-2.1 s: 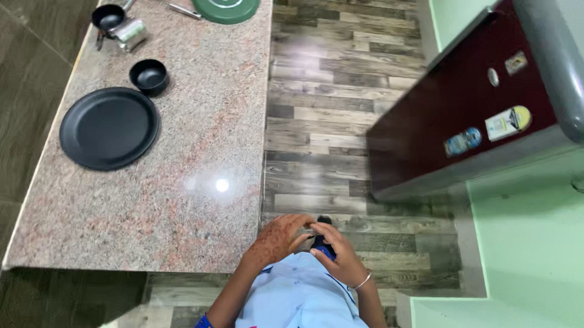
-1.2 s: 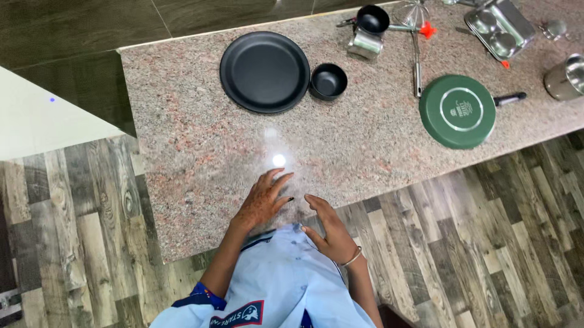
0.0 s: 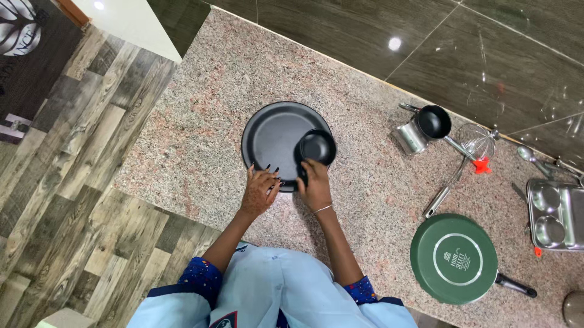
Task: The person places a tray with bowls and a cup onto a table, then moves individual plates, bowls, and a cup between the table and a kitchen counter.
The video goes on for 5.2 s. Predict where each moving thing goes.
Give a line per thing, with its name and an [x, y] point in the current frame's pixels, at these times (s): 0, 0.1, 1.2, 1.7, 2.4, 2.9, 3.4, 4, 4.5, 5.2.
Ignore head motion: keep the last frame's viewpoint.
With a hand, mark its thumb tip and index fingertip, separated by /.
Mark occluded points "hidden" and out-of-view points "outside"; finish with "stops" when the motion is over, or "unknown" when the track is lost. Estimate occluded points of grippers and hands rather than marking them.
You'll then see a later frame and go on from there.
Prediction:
large black plate: [287, 146] [290, 149] [289, 150] [283, 164] [283, 163] [286, 171] [262, 189] [79, 198] outside outside
small black bowl: [317, 149] [302, 154] [298, 154] [273, 182] [274, 184] [278, 193] [270, 213] [72, 227] outside outside
small black bowl: [433, 122] [433, 122] [332, 126] [291, 141] [291, 144] [289, 151] [258, 165] [42, 174] outside outside
steel cup: [410, 138] [410, 138] [328, 154] [304, 158] [308, 168] [308, 175] [288, 181] [93, 180] outside outside
left hand: [280, 187]/[278, 181] [279, 185]/[278, 180] [275, 180]/[262, 159] [245, 184]/[238, 161] [250, 166]/[237, 148] [253, 177]/[238, 167] [220, 195]/[219, 197] [18, 228]/[37, 219] outside outside
right hand: [300, 177]/[308, 161] [296, 184]/[298, 169] [330, 173]/[324, 141] [303, 180]/[297, 142] [298, 182]/[318, 155] [304, 190]/[318, 164] [286, 181]/[295, 174] [95, 185]/[103, 167] outside outside

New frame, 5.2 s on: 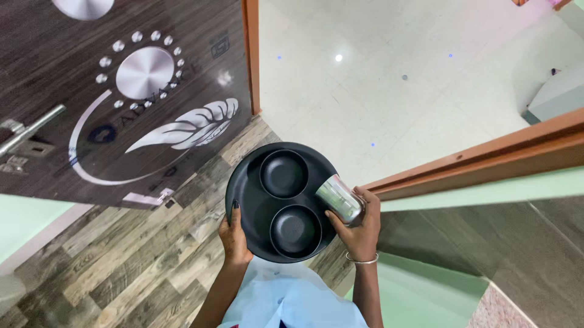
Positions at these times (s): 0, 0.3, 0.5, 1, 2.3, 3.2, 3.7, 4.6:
large black plate: [284, 202] [314, 103] [337, 60] outside outside outside outside outside
small black bowl: [296, 231] [321, 120] [345, 70] outside outside outside outside outside
small black bowl: [284, 174] [320, 79] [343, 40] outside outside outside outside outside
steel cup: [340, 200] [364, 92] [378, 46] outside outside outside outside outside
left hand: [234, 206]/[242, 200] [267, 106]/[273, 109] [294, 61]/[294, 65] outside outside outside outside outside
right hand: [328, 211]/[357, 188] [350, 103]/[386, 78] [361, 53]/[395, 30] outside outside outside outside outside

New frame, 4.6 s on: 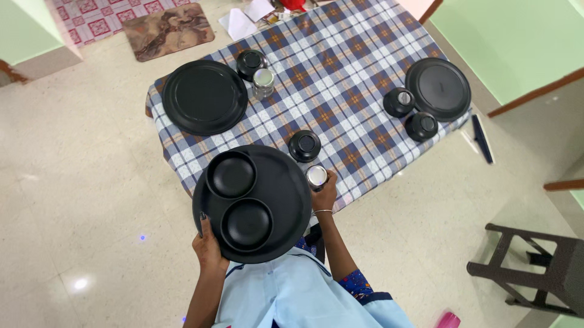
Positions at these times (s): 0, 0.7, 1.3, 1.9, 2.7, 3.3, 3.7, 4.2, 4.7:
large black plate: [252, 204] [320, 179] [371, 158] [484, 134] [524, 53] [500, 27] [467, 36] [442, 39] [430, 38]
small black bowl: [246, 224] [322, 198] [394, 162] [532, 129] [571, 38] [536, 3] outside outside [381, 25]
small black bowl: [231, 174] [289, 159] [349, 132] [463, 109] [497, 41] [463, 28] [429, 48] [409, 60] [412, 73]
steel cup: [316, 177] [309, 171] [303, 166] stops
left hand: [203, 218]/[216, 220] [281, 202]/[293, 203] [331, 160]/[335, 173] [450, 121]/[448, 136] [496, 51]/[495, 65] [490, 38]/[485, 46] [474, 58]/[468, 61] [453, 67]/[459, 64] [465, 55]/[453, 56]
right hand: [305, 181]/[326, 172] [343, 159]/[335, 152] [396, 159]/[398, 142] [539, 130]/[537, 117] [576, 40]/[572, 32] [539, 7]/outside outside outside [388, 28]/[385, 28]

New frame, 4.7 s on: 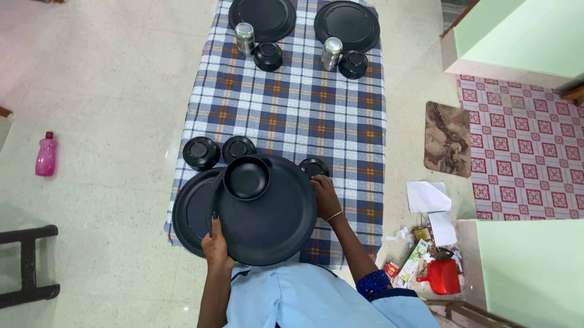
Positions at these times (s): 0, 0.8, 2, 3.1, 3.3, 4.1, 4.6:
large black plate: [265, 210] [319, 215] [334, 230] [336, 220] stops
small black bowl: [246, 178] [322, 191] [349, 162] stops
left hand: [214, 216]/[226, 224] [290, 219]/[296, 227] [334, 250]/[345, 238] [340, 268]/[336, 230] [360, 248]/[339, 216] [370, 205]/[338, 197] [374, 116]/[356, 105]
right hand: [309, 194]/[310, 181] [342, 192]/[340, 178] [370, 217]/[367, 208] [356, 222]/[372, 207] [365, 231]/[376, 209] [417, 237]/[407, 228] [413, 138]/[405, 133]

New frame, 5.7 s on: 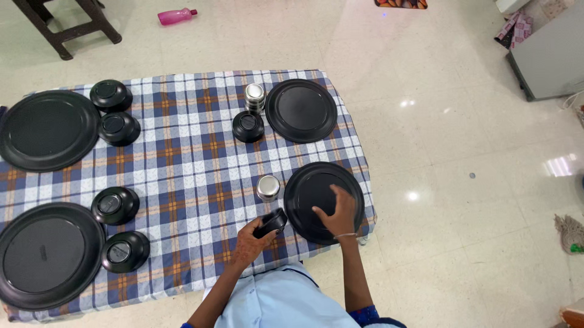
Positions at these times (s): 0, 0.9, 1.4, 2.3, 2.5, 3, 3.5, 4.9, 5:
large black plate: [323, 202] [327, 222] [321, 213] [329, 212] [329, 212] [322, 213] [319, 217] [260, 218] [261, 219]
small black bowl: [270, 224] [316, 214] [329, 209] [322, 203] [328, 213] [317, 206] [313, 209] [240, 217] [241, 218]
steel cup: [267, 188] [267, 188] [267, 188] [280, 183] [319, 201] [316, 202] [312, 209] [255, 214] [255, 213]
small black bowl: [248, 127] [248, 127] [248, 127] [248, 127] [248, 127] [248, 127] [248, 127] [290, 171] [292, 191]
left hand: [275, 231]/[267, 233] [321, 247]/[309, 238] [334, 234]/[327, 226] [289, 186]/[272, 172] [310, 199]/[301, 186] [295, 214]/[278, 201] [286, 212]/[278, 214] [222, 216]/[230, 224] [222, 215]/[231, 224]
right hand: [314, 210]/[326, 190] [340, 228]/[356, 218] [318, 248]/[316, 244] [330, 214]/[332, 199] [329, 222]/[342, 185] [312, 217]/[322, 188] [327, 191]/[322, 190] [276, 181]/[292, 156] [280, 203]/[293, 173]

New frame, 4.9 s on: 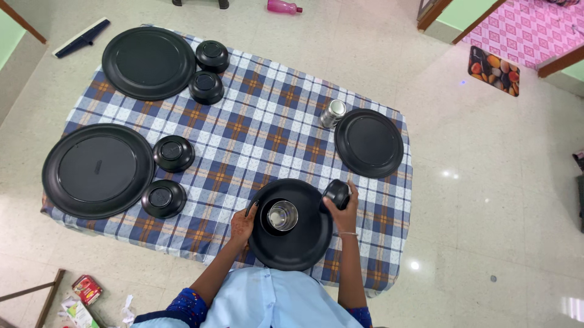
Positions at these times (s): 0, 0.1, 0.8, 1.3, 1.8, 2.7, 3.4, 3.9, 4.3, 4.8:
large black plate: [289, 224] [289, 225] [326, 245] outside outside outside outside outside outside outside
small black bowl: [278, 217] [279, 218] [322, 236] outside outside outside outside outside outside outside
steel cup: [282, 216] [282, 215] [317, 232] outside outside outside outside outside outside outside
small black bowl: [337, 194] [331, 214] [349, 256] outside outside outside outside outside outside outside
left hand: [257, 205]/[260, 215] [257, 204]/[260, 216] [295, 216]/[295, 226] [430, 316]/[416, 322] outside outside outside outside outside outside
right hand: [324, 199]/[348, 182] [317, 221]/[343, 199] [365, 263]/[376, 255] outside outside outside outside outside outside outside

